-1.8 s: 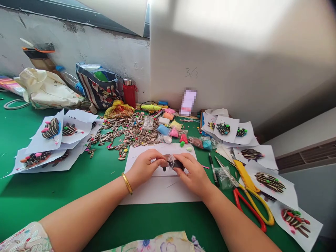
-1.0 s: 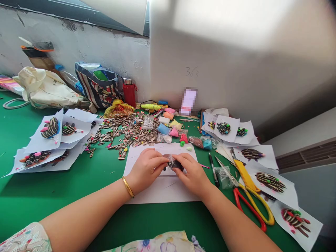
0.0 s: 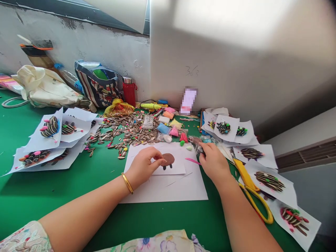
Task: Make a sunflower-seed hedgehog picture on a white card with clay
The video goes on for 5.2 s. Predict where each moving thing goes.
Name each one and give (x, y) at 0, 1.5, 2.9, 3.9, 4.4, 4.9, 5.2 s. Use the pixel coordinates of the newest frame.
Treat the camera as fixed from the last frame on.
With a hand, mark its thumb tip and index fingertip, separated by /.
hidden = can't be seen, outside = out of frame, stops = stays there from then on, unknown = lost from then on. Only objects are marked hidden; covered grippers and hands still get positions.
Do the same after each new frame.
left hand: (163, 159)/(161, 161) (156, 150)/(158, 153) (158, 162)/(159, 162) (158, 161)/(159, 162) (157, 157)/(159, 159) (153, 159)/(160, 163) (153, 157)/(160, 160)
right hand: (203, 153)/(198, 144) (185, 163)/(175, 159) (183, 164)/(175, 161) stops

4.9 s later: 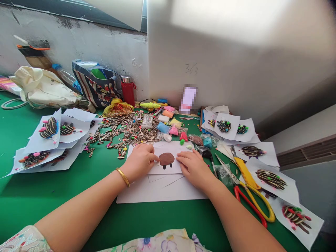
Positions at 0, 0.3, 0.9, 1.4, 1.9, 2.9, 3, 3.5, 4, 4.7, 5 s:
red clay packet: (183, 136) (183, 136) (183, 136) (183, 136) (183, 136) (183, 130) (185, 127) (166, 154) (168, 162) stops
left hand: (153, 159)/(160, 162) (153, 157)/(160, 160) (157, 162)/(161, 154) (160, 170)/(167, 153) (160, 170)/(166, 152) (159, 160)/(162, 150) (159, 159)/(162, 149) (158, 155)/(162, 153) (166, 163)/(166, 162) (163, 159)/(162, 162) (163, 160)/(162, 163)
right hand: (182, 163)/(175, 160) (183, 164)/(174, 161) (183, 163)/(175, 159) (193, 149)/(191, 143) (190, 149)/(188, 147) (182, 130)/(187, 133) (184, 128)/(188, 131) (171, 157)/(167, 153) (170, 165)/(166, 163) stops

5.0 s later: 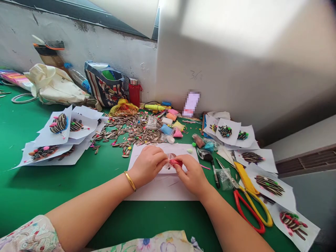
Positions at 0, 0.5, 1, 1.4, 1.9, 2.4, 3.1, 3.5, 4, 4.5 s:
red clay packet: (174, 162) (174, 161) (174, 160) (175, 160) (186, 146) (186, 142) stops
left hand: (167, 160)/(166, 162) (166, 157)/(166, 160) (166, 156)/(168, 156) (166, 156)/(165, 159) (165, 155)/(166, 155) (166, 156)/(163, 158) (163, 151)/(163, 154) (164, 154)/(162, 155) (163, 153)/(161, 158) (158, 163)/(156, 162)
right hand: (175, 164)/(173, 163) (176, 163)/(174, 161) (176, 162)/(175, 161) (177, 161)/(175, 160) (191, 146)/(188, 141) (187, 153)/(182, 146) (183, 160)/(175, 157) stops

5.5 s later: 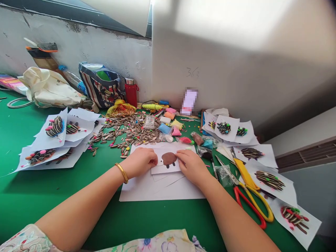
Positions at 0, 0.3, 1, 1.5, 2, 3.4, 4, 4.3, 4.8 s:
pink plastic clay tool: hidden hidden hidden hidden hidden (189, 158) (173, 164) (170, 165) (169, 166)
left hand: (153, 163)/(155, 166) (152, 162)/(156, 165) (155, 163)/(156, 164) (157, 161)/(166, 163) (158, 162)/(166, 164) (163, 170)/(170, 156) stops
right hand: (180, 159)/(174, 156) (181, 159)/(174, 156) (180, 159)/(174, 156) (180, 160)/(173, 157) (179, 162)/(169, 160) (192, 157)/(192, 158) (175, 165)/(173, 166) (172, 166)/(170, 168) (172, 167)/(170, 169)

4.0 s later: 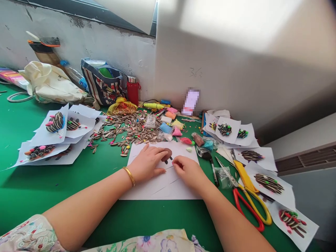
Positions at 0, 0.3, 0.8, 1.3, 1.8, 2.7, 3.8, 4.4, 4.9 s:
pink plastic clay tool: (173, 164) (170, 165) (170, 166) (170, 166) (170, 166) (175, 162) (175, 162) (177, 161) (183, 160)
left hand: (164, 171)/(170, 155) (164, 171)/(170, 156) (165, 171)/(170, 156) (164, 171)/(170, 155) (164, 171)/(170, 156) (164, 171)/(171, 155) (165, 171)/(171, 155) (164, 171)/(172, 155) (159, 151)/(163, 143)
right hand: (176, 165)/(173, 166) (172, 166)/(170, 168) (172, 167)/(170, 169) (173, 166)/(171, 168) (173, 166)/(171, 169) (178, 163)/(176, 166) (177, 162)/(174, 165) (179, 162)/(177, 164) (187, 160)/(184, 162)

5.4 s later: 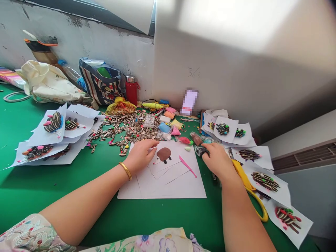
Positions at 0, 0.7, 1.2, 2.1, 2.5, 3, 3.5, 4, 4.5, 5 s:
black clay packet: (201, 150) (200, 152) (202, 154) (205, 156) stops
small clear plastic box: (150, 121) (150, 121) (150, 121) (150, 121) (150, 121) (151, 120) (166, 117) stops
handful of sunflower seeds: hidden hidden hidden hidden hidden hidden hidden (149, 127) (140, 119) (132, 130)
left hand: (156, 148)/(160, 144) (156, 148)/(159, 145) (153, 147)/(157, 144) (153, 150)/(160, 149) (151, 144)/(154, 141) (155, 126)/(148, 116) (166, 119)/(163, 107) (157, 129)/(157, 125) (146, 113)/(143, 119) (130, 115)/(134, 123)
right hand: (207, 153)/(202, 145) (206, 156)/(198, 148) (190, 152)/(186, 146) (180, 160)/(175, 157) (180, 160)/(173, 155) (179, 159)/(173, 155) (179, 160)/(172, 155) (178, 160)/(172, 155) (178, 159)/(172, 155) (179, 157)/(175, 157)

